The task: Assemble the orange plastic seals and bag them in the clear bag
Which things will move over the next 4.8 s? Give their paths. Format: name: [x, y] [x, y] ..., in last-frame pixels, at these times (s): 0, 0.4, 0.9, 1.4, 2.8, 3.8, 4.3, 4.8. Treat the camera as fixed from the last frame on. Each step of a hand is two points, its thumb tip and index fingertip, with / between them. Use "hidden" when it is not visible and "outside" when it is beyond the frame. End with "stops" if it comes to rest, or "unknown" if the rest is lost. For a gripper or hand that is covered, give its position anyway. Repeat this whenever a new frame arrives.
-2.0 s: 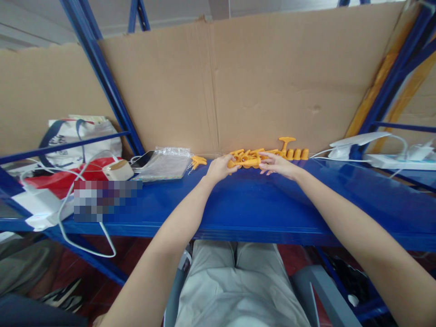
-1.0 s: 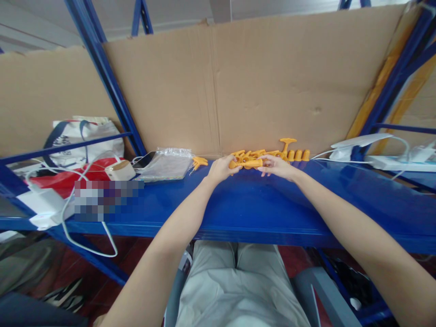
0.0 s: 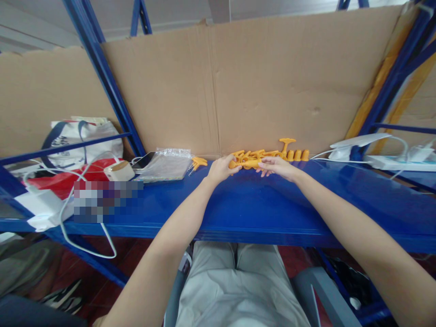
orange T-handle with metal screw: [234, 164] [235, 164] [234, 165] [234, 165] [245, 153] [227, 156] stops
orange flared plastic sleeve: [253, 163] [253, 163] [252, 165] [252, 165] [261, 151] [234, 159] [230, 160] [230, 160]
orange T-handle with metal screw: [197, 164] [197, 164] [197, 164] [197, 164] [211, 173] [214, 175] stops
left hand: [238, 167]/[235, 162] [239, 166]/[235, 162] [238, 167]/[236, 162] [238, 167]/[235, 163] [214, 170]/[213, 171] [220, 173]/[219, 174] stops
right hand: [254, 165]/[255, 167] [254, 164]/[255, 166] [254, 165]/[254, 165] [254, 164]/[254, 167] [261, 149]/[266, 149] [229, 160]/[227, 157] [261, 132]/[259, 130] [291, 157]/[289, 150]

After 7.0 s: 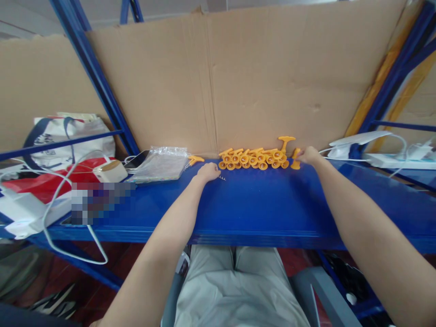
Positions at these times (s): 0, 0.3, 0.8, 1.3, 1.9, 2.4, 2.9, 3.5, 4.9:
orange T-handle with metal screw: [213, 174] [213, 173] [215, 173] [227, 176] [232, 171] [233, 169] [232, 168] stops
orange flared plastic sleeve: [296, 160] [295, 162] [288, 167] [284, 168] [262, 169] [252, 169] [253, 168] [253, 166] [251, 164]
left hand: [218, 171]/[217, 174] [218, 171]/[217, 174] [213, 168]/[213, 167] [222, 178]/[223, 177] [228, 174]/[229, 172] [231, 173]/[232, 170] [230, 172]/[232, 168] [230, 171]/[231, 166] [234, 169]/[232, 162]
right hand: [296, 159]/[295, 159] [294, 162]/[293, 160] [282, 168]/[290, 167] [281, 173]/[282, 170] [263, 170]/[258, 169] [254, 171]/[247, 166] [251, 171]/[243, 166] [253, 160]/[256, 167] [252, 162]/[256, 165]

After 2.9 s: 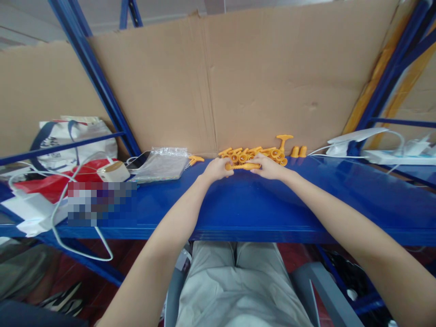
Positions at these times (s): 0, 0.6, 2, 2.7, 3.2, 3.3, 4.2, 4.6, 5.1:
orange T-handle with metal screw: [232, 167] [233, 166] [233, 164] [232, 163] [232, 163] [232, 162] [238, 144] [235, 142] [227, 144]
orange flared plastic sleeve: [252, 166] [252, 165] [250, 163] [249, 162] [250, 162] [249, 161] [256, 148] [251, 148] [239, 151]
orange T-handle with metal screw: [195, 160] [195, 160] [195, 160] [195, 160] [195, 160] [195, 160] [195, 161] [203, 168] [207, 169]
left hand: [230, 171]/[231, 167] [230, 170]/[231, 166] [233, 168]/[231, 161] [235, 166]/[230, 162] [236, 166]/[231, 161] [235, 165]/[231, 158] [198, 171]/[199, 165] [211, 169]/[210, 170] [214, 169]/[213, 171]
right hand: [250, 170]/[243, 165] [251, 159]/[255, 166] [251, 161]/[254, 164] [250, 165]/[251, 163] [250, 164]/[252, 162] [250, 163]/[253, 160] [253, 153]/[259, 144] [246, 151]/[245, 143] [229, 151]/[230, 144]

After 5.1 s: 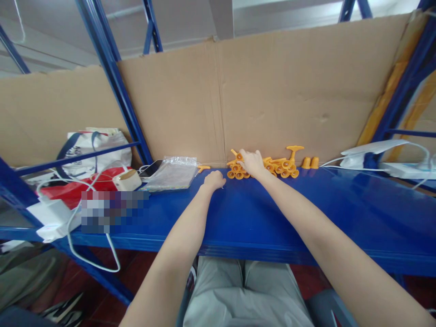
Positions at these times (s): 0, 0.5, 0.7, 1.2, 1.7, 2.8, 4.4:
orange T-handle with metal screw: [236, 154] [234, 158] [233, 159] [232, 161] [232, 163] [230, 164] [223, 168]
orange flared plastic sleeve: [248, 161] [245, 162] [244, 163] [242, 164] [240, 166] [238, 168] [224, 173]
right hand: [239, 161]/[240, 154] [237, 162]/[245, 160] [235, 161]/[243, 162] [234, 160]/[242, 163] [232, 161]/[240, 163] [236, 166]/[235, 166] [227, 171]/[225, 174]

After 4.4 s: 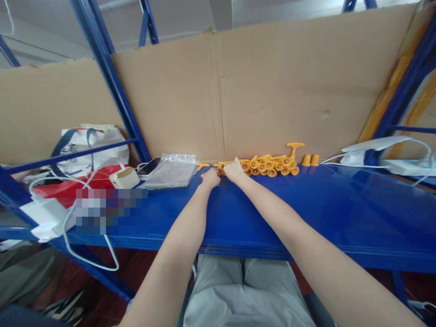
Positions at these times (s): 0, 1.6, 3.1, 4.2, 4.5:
orange flared plastic sleeve: [315, 160] [314, 160] [301, 160] [300, 161] [299, 163]
right hand: [226, 168]/[225, 172] [303, 164]/[305, 152] [302, 161]/[297, 157] [295, 160]/[294, 160] [300, 162]/[298, 163]

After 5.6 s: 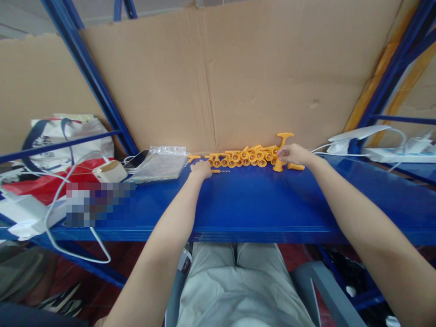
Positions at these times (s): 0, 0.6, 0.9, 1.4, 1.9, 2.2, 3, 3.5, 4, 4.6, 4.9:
orange T-handle with metal screw: [213, 171] [226, 171] [227, 169] [228, 169] [231, 166] stops
orange flared plastic sleeve: [279, 163] [269, 164] [265, 163] [255, 163] [249, 165] stops
left hand: [206, 172]/[208, 168] [224, 174]/[223, 172] [224, 172]/[225, 169] [225, 172]/[225, 169] [229, 170]/[230, 166] [229, 169]/[231, 164] [229, 169]/[229, 163] [232, 168]/[229, 161] [234, 166]/[228, 161] stops
right hand: [280, 158]/[275, 157] [264, 167]/[269, 168] [264, 167]/[264, 163] [256, 166]/[253, 162] [250, 166]/[244, 162] [248, 167]/[245, 164] [251, 163]/[251, 164] [251, 153]/[254, 168] [251, 166]/[250, 160] [251, 155]/[256, 168] [252, 155]/[255, 167]

